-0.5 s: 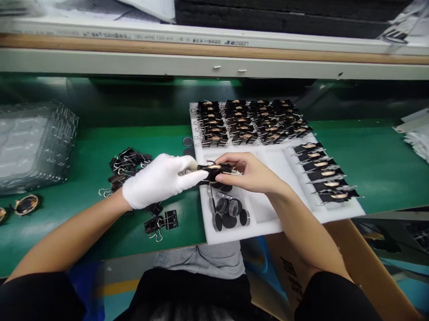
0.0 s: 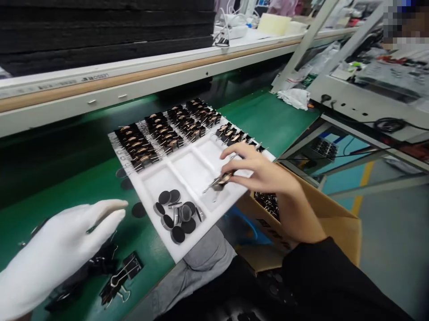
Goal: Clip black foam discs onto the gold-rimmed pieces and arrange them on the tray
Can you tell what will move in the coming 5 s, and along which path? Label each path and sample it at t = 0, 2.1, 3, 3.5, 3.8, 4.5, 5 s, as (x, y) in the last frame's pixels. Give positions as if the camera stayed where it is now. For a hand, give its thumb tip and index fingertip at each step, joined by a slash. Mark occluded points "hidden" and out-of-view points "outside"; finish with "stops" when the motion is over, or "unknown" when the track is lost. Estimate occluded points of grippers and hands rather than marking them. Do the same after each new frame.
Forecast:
gold-rimmed piece with black clips attached: (222, 180) (196, 151) stops
gold-rimmed piece: outside outside outside outside outside (42, 223) (87, 214)
black foam disc: hidden hidden hidden (156, 202) (145, 201) (123, 203) (137, 194)
left hand: (121, 215)/(125, 210) outside outside (16, 303)/outside (9, 292)/outside (128, 202)/(106, 169) (64, 211)/(57, 215)
right hand: (227, 179)/(223, 177) (167, 215)/(160, 209) unknown

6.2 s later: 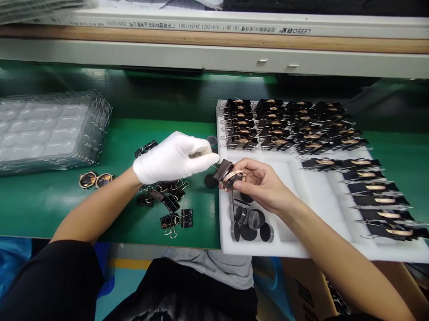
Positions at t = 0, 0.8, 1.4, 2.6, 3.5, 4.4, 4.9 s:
gold-rimmed piece: (233, 178) (240, 172) (240, 167) (248, 162) (253, 155) (233, 183) (234, 179)
black foam disc: (234, 181) (242, 174) (241, 169) (250, 164) (256, 156) (234, 185) (234, 181)
black binder clip: (223, 170) (226, 170) (229, 164) (234, 166) (247, 167) (243, 195) (254, 184)
black binder clip: hidden hidden hidden hidden (176, 152) (228, 165) (230, 162)
left hand: (215, 159)/(193, 167) (226, 180)/(191, 175) (227, 187)/(192, 170) (225, 176)/(200, 176) (184, 168)/(163, 167) (223, 162)/(197, 172) (227, 169)/(201, 171)
right hand: (232, 185)/(234, 176) (239, 176)/(240, 167) (240, 170)/(244, 163) (247, 163)/(243, 158) (253, 153)/(249, 152) (229, 189)/(229, 178) (229, 186)/(231, 175)

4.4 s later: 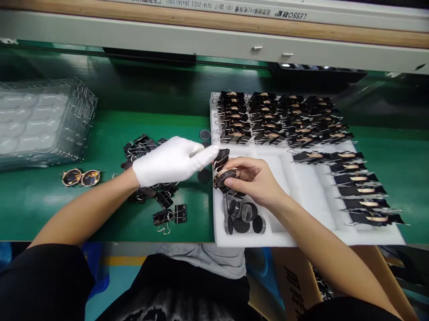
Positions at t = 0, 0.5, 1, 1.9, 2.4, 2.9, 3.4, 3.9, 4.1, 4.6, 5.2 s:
gold-rimmed piece: (226, 177) (227, 173) (242, 169) (244, 170) (238, 163) (235, 164) (254, 170) (319, 164) (318, 164) hidden hidden
black foam disc: (227, 178) (227, 175) (243, 170) (245, 171) (237, 164) (234, 168) (253, 173) (318, 167) (318, 167) hidden hidden
black foam disc: hidden hidden hidden hidden hidden hidden hidden (243, 187) (243, 187) (243, 187) (230, 175)
black binder clip: (236, 188) (247, 177) (257, 167) (258, 168) (253, 164) (250, 166) (267, 169) (335, 165) (335, 165) hidden hidden
black binder clip: (221, 159) (223, 156) (224, 166) (229, 171) (224, 163) (222, 165) (238, 173) (303, 166) (302, 166) hidden hidden
left hand: (215, 156)/(190, 167) (220, 163)/(193, 165) (215, 169)/(188, 171) (221, 179)/(197, 177) (227, 159)/(205, 178) (224, 170)/(208, 178) (225, 177)/(222, 170) (221, 172)/(223, 168) (222, 177)/(223, 173) (180, 133)/(187, 119) (90, 184)/(93, 164)
right hand: (222, 183)/(222, 172) (221, 180)/(223, 169) (237, 175)/(238, 167) (237, 175)/(237, 171) (233, 180)/(244, 131) (230, 171)/(231, 166) (252, 174)/(249, 170) (317, 169)/(315, 163) (317, 167)/(315, 162) (282, 181)/(275, 171) (232, 183)/(224, 167)

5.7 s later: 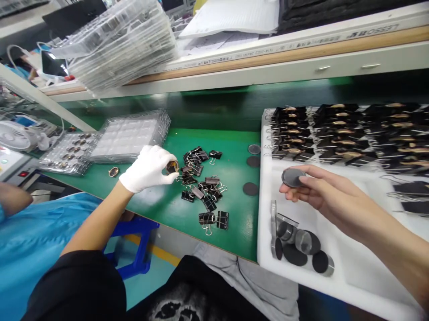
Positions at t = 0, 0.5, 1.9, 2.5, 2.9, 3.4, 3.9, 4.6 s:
gold-rimmed piece: (172, 167) (301, 174) (288, 167) (293, 170) (291, 171) (279, 190) (280, 191) (283, 193)
black foam disc: (293, 177) (300, 175) (290, 168) (296, 172) (294, 172) (281, 193) (281, 195) (283, 196)
black binder clip: hidden hidden hidden (213, 176) (213, 174) (271, 173) (278, 175) (278, 176)
left hand: (176, 172)/(172, 163) (294, 181)/(306, 155) (277, 177)/(260, 180) (228, 158)/(206, 159) (217, 170)/(205, 167) (274, 162)/(248, 168) (280, 186)/(237, 178) (276, 187)/(239, 178)
right hand: (293, 172)/(287, 180) (294, 180)/(304, 163) (294, 164)/(288, 162) (295, 168)/(297, 168) (294, 172)/(299, 168) (283, 194)/(285, 188) (282, 196)/(286, 188) (285, 197)/(287, 191)

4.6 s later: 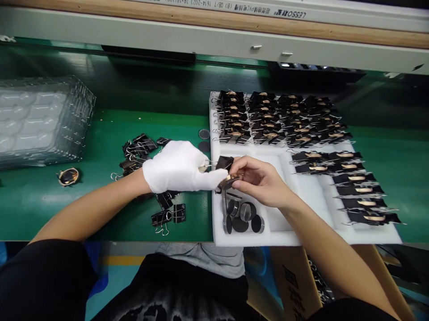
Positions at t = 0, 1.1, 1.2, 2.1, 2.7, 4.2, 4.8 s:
gold-rimmed piece: (229, 180) (236, 165) (242, 158) (241, 170) (240, 174) (239, 165) (233, 173)
black foam disc: (230, 183) (237, 167) (243, 162) (243, 174) (242, 177) (239, 165) (233, 178)
black binder clip: (225, 164) (231, 162) (239, 152) (258, 164) (256, 170) (255, 168) (248, 176)
black binder clip: hidden hidden hidden (224, 162) (228, 167) (224, 165) (220, 170)
right hand: (231, 183)/(233, 176) (237, 169)/(235, 154) (241, 165)/(238, 150) (241, 177)/(241, 166) (235, 183)/(239, 172) (245, 168)/(242, 142) (235, 189)/(232, 176)

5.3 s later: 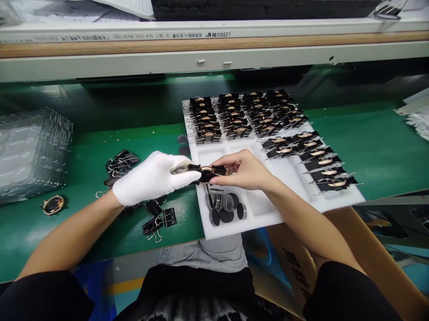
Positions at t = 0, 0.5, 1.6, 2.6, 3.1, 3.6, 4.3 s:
gold-rimmed piece: (206, 172) (199, 171) (189, 157) (274, 159) (289, 158) hidden hidden
black foam disc: (206, 176) (199, 175) (189, 161) (274, 164) (289, 161) hidden hidden
black binder clip: (219, 170) (212, 172) (203, 157) (291, 156) (303, 156) hidden hidden
black binder clip: (194, 170) (186, 172) (179, 160) (260, 163) (275, 161) hidden hidden
left hand: (200, 174)/(189, 180) (201, 177)/(198, 173) (192, 160)/(194, 163) (193, 175)/(200, 149) (188, 174)/(197, 152) (111, 139)/(122, 123) (65, 212)/(50, 200)
right hand: (209, 185)/(207, 173) (204, 176)/(202, 172) (206, 130)/(215, 158) (274, 169)/(268, 162) (291, 159)/(288, 160) (259, 175)/(250, 170) (189, 182)/(186, 185)

